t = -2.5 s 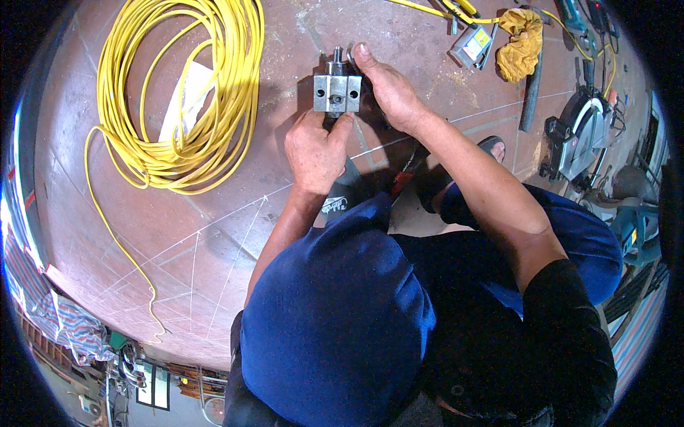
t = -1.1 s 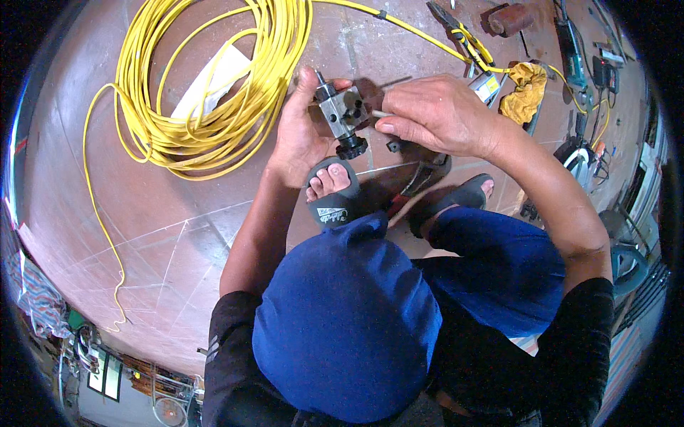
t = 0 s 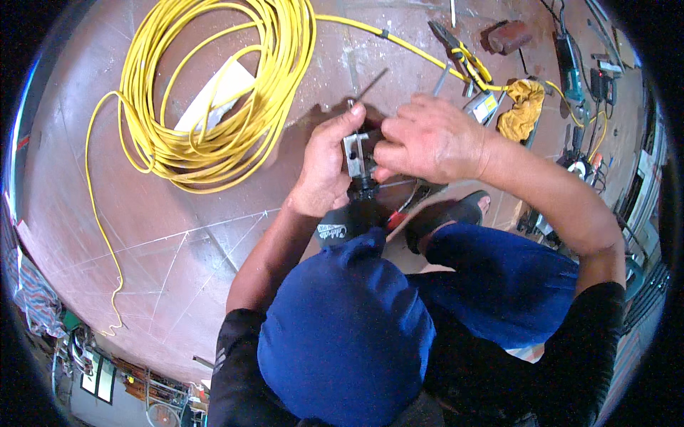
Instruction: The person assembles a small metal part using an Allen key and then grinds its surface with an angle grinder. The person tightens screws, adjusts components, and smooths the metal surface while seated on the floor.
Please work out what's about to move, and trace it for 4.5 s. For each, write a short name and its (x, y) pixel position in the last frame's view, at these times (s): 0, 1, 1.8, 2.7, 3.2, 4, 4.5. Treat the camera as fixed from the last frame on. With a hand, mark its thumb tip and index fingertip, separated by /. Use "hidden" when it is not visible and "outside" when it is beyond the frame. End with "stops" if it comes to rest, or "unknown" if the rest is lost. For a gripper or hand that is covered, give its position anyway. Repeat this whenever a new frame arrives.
steel block assembly with shaft and black knob: (356, 154) (333, 107) (333, 116) (364, 141) (365, 127) (362, 142) (381, 138)
long silver Allen key: (436, 90) hidden (358, 104) (388, 148) (400, 147) (402, 138) (404, 134)
left hand: (358, 107)/(380, 119) (305, 77)/(312, 77) (312, 75)/(336, 85) (367, 98)/(382, 113) (355, 84)/(370, 99) (365, 99)/(381, 117) (378, 98)/(384, 112)
right hand: (391, 176)/(401, 157) (345, 94)/(371, 103) (361, 115)/(369, 103) (400, 160)/(411, 136) (399, 169)/(423, 154) (404, 165)/(414, 146) (407, 146)/(420, 131)

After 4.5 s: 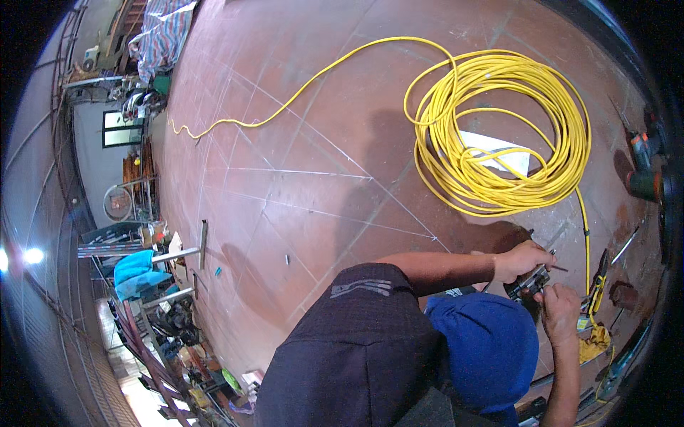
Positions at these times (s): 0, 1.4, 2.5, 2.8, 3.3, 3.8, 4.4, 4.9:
steel block assembly with shaft and black knob: (531, 280) (603, 210) (540, 245) (542, 249) (543, 254) (541, 259) (535, 249) (537, 253)
long silver Allen key: (542, 290) (550, 271) (544, 274) (542, 277) (541, 278) (539, 282) (550, 294) (527, 303)
left hand: (554, 259)/(547, 268) (607, 218)/(596, 211) (542, 212)/(552, 231) (549, 214)/(556, 235) (548, 209)/(561, 241) (551, 242)/(554, 246) (534, 209)/(546, 229) (540, 221)/(546, 235)
right hand: (537, 298)/(549, 298) (593, 248)/(576, 246) (524, 266)/(527, 267) (531, 267)/(526, 264) (529, 268)/(523, 266) (530, 271)/(522, 265) (568, 273)/(543, 299) (557, 268)/(540, 299)

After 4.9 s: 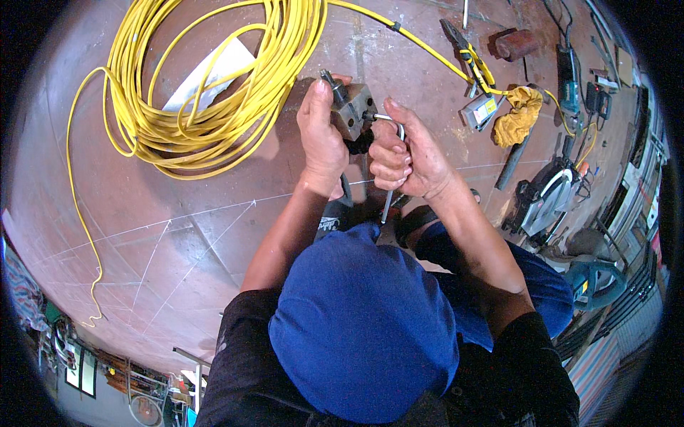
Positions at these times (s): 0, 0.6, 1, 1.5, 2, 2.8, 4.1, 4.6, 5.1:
steel block assembly with shaft and black knob: (352, 110) (353, 101) (363, 99) (334, 93) (388, 46) outside (334, 128) (322, 108) (325, 91)
long silver Allen key: (395, 171) (394, 188) (386, 186) (412, 126) (434, 72) (429, 93) (391, 143) (352, 105) (371, 109)
left hand: (316, 81)/(345, 81) (353, 89)/(343, 82) (368, 86)/(352, 80) (330, 62)/(333, 66) (379, 11)/(376, 22) outside (272, 279)/(233, 260) (339, 333)/(332, 330) (73, 286)/(48, 260)
right hand: (393, 100)/(408, 151) (388, 91)/(384, 116) (389, 99)/(374, 124) (349, 107)/(353, 113) (431, 63)/(419, 83) outside/(405, 9) (350, 113)/(357, 122) (322, 112)/(328, 115) (307, 99)/(312, 97)

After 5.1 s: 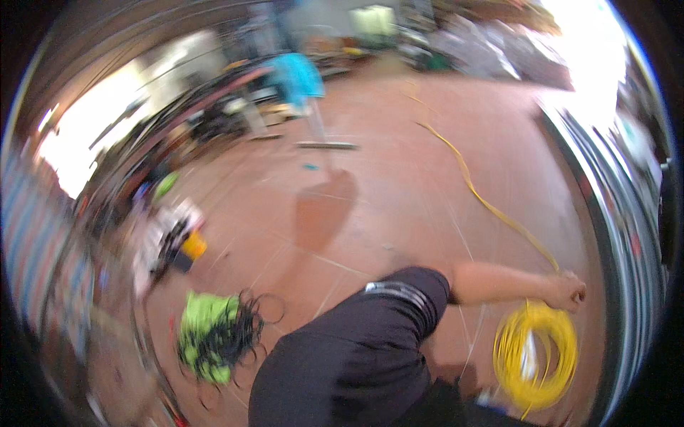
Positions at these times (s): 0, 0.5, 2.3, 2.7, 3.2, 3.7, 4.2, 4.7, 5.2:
steel block assembly with shaft and black knob: (486, 398) (464, 410) (464, 396) (460, 402) (460, 401) (465, 391) (468, 396) (475, 401) (480, 403)
long silver Allen key: (460, 418) (457, 426) (474, 414) (475, 411) (466, 411) (467, 411) (462, 412) (447, 414) (447, 419)
left hand: (560, 303)/(566, 290) (475, 407)/(485, 395) (547, 350)/(539, 340) (486, 393)/(480, 385) (480, 390)/(476, 386) (487, 375)/(472, 375) (485, 383)/(477, 388) (498, 380)/(488, 397) (504, 386)/(494, 401)
right hand: (485, 389)/(479, 391) (464, 416)/(465, 412) (468, 419)/(468, 420) (467, 418)/(466, 421) (455, 419)/(458, 418) (458, 416)/(459, 418) (457, 412)/(455, 411) (463, 403)/(458, 404) (461, 410)/(455, 411)

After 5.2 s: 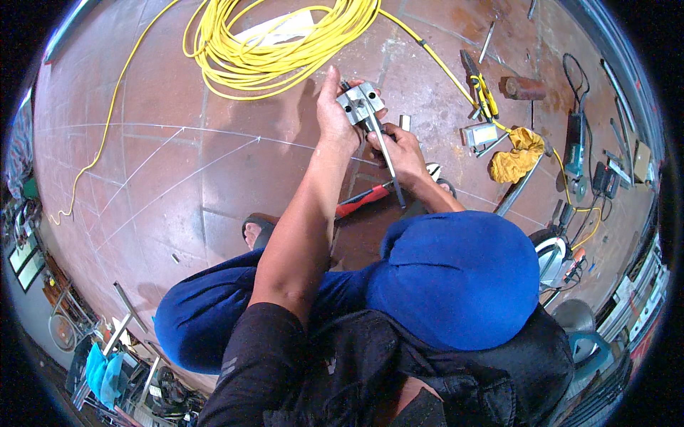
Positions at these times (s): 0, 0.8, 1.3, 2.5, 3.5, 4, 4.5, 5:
steel block assembly with shaft and black knob: (360, 104) (374, 109) (374, 111) (374, 107) (391, 109) (394, 109) (395, 110) (412, 119)
long silver Allen key: (386, 155) (403, 155) (400, 156) (394, 148) (426, 155) (420, 152) (418, 155) (424, 164)
left hand: (330, 69)/(359, 81) (343, 73)/(373, 88) (338, 75)/(369, 89) (345, 72)/(374, 87) (333, 75)/(384, 84) (339, 67)/(388, 75) (327, 59)/(395, 76) (360, 62)/(424, 96)
right hand: (370, 134)/(372, 140) (379, 127)/(371, 131) (379, 131)/(372, 135) (384, 132)/(376, 140) (407, 112)/(403, 103) (406, 115)/(395, 111) (397, 141)/(395, 127) (396, 142)/(397, 118)

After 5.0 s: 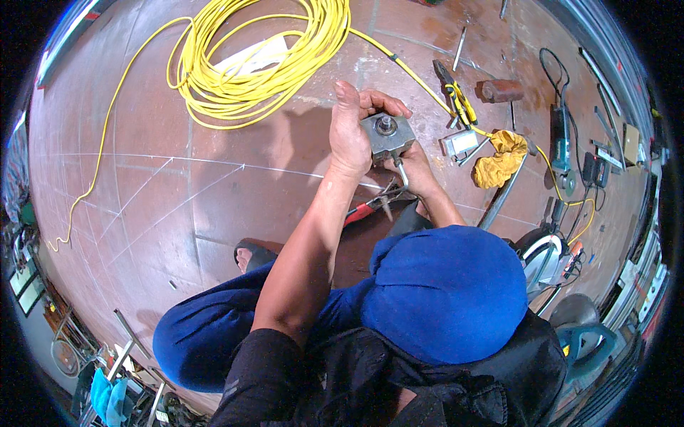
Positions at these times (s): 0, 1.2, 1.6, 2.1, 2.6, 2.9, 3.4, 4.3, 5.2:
steel block assembly with shaft and black knob: (387, 136) (384, 136) (391, 149) (373, 135) (347, 124) (349, 123) (354, 119) (373, 130) (375, 129)
long silver Allen key: (404, 179) (392, 185) (389, 192) (382, 184) (370, 161) (381, 158) (392, 151) (410, 170) (397, 180)
left hand: (325, 87)/(395, 112) (322, 83)/(404, 113) (352, 107)/(414, 134) (316, 85)/(395, 109) (323, 93)/(351, 105) (323, 95)/(349, 105) (328, 100)/(349, 99) (313, 101)/(365, 103) (330, 87)/(370, 94)
right hand: (375, 160)/(374, 136) (377, 158)/(374, 134) (373, 163)/(373, 142) (367, 164)/(366, 145) (374, 143)/(360, 158) (362, 155)/(373, 139) (364, 167)/(382, 139) (391, 123)/(398, 115) (368, 156)/(383, 139)

